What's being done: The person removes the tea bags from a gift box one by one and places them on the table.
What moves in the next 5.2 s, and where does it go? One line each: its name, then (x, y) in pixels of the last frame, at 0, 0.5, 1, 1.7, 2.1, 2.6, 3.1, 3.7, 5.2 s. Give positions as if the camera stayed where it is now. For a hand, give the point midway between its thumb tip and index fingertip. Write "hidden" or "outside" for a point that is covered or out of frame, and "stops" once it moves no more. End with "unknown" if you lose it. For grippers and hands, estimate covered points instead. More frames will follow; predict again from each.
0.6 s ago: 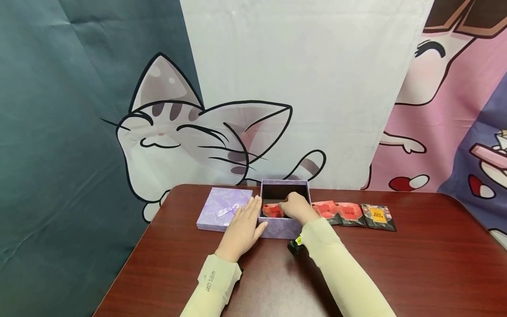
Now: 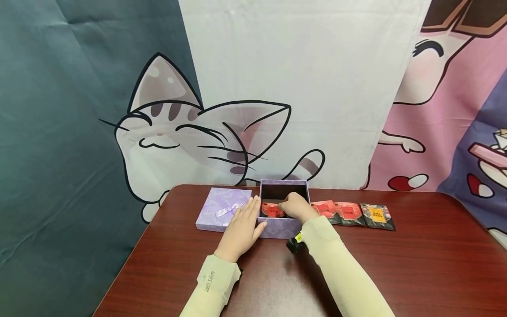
red tea bag: (273, 211) (274, 210) (275, 207) (274, 202) (274, 200) (279, 192) (298, 192) (325, 202) (328, 236)
right hand: (281, 210) (283, 209) (280, 206) (280, 201) (279, 196) (288, 189) (312, 191) (338, 201) (338, 233)

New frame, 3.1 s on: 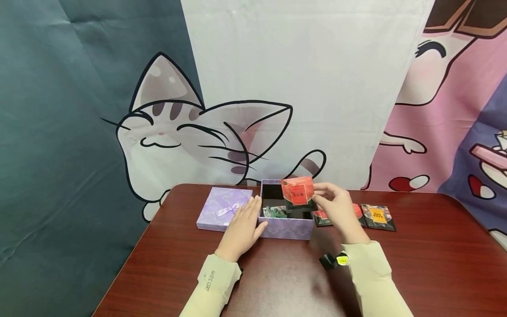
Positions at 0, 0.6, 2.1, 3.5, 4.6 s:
red tea bag: (299, 193) (326, 202) (330, 236) (327, 232) (327, 232)
right hand: (313, 192) (339, 202) (339, 234) (327, 203) (287, 195)

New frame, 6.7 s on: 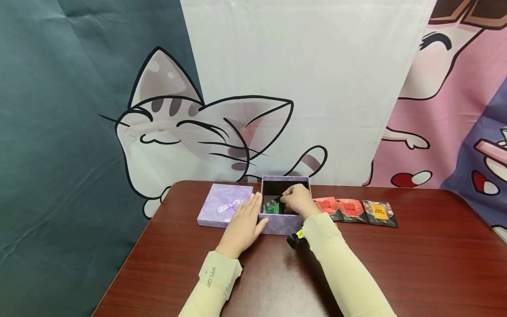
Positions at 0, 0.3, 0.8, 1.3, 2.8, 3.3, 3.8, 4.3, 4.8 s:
green tea bag: (273, 207) (273, 204) (274, 197) (283, 190) (355, 218) (360, 232) (360, 236) (359, 241) (359, 241)
right hand: (282, 200) (282, 195) (284, 186) (301, 185) (372, 225) (379, 237) unknown

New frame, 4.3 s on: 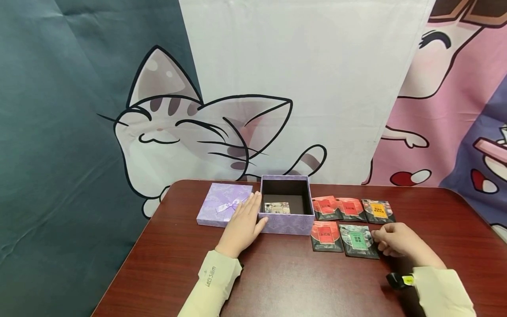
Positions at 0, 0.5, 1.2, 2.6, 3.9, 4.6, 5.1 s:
right hand: (376, 240) (346, 226) (312, 200) (284, 199) (283, 198) (280, 202) (278, 194)

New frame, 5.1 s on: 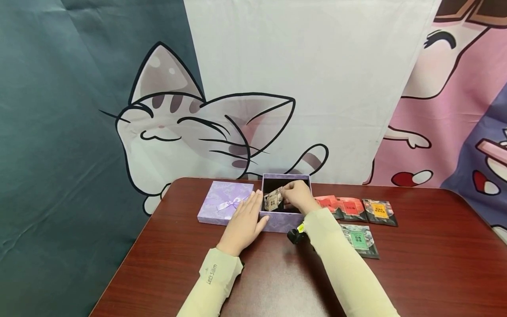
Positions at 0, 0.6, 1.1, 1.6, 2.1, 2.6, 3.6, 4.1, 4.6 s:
beige tea bag: (274, 201) (275, 195) (279, 191) (294, 189) (326, 193) (350, 201) (384, 224) hidden hidden
right hand: (279, 193) (282, 187) (288, 183) (309, 181) (343, 184) (365, 193) (400, 216) unknown

